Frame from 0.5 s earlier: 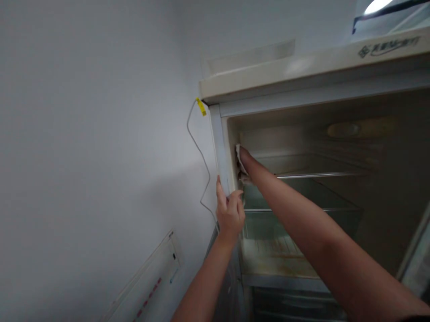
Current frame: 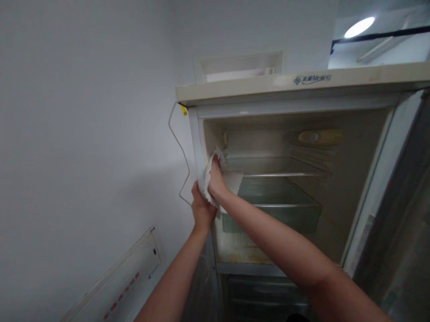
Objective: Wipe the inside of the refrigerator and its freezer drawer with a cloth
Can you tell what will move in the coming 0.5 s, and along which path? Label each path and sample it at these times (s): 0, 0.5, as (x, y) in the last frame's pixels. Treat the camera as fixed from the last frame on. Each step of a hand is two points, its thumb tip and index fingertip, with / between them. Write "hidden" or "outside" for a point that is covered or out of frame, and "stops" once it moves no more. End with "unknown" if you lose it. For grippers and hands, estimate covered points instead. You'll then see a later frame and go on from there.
white cleaning cloth: (214, 177) (215, 164)
right hand: (206, 164)/(208, 153) (211, 149)/(209, 142)

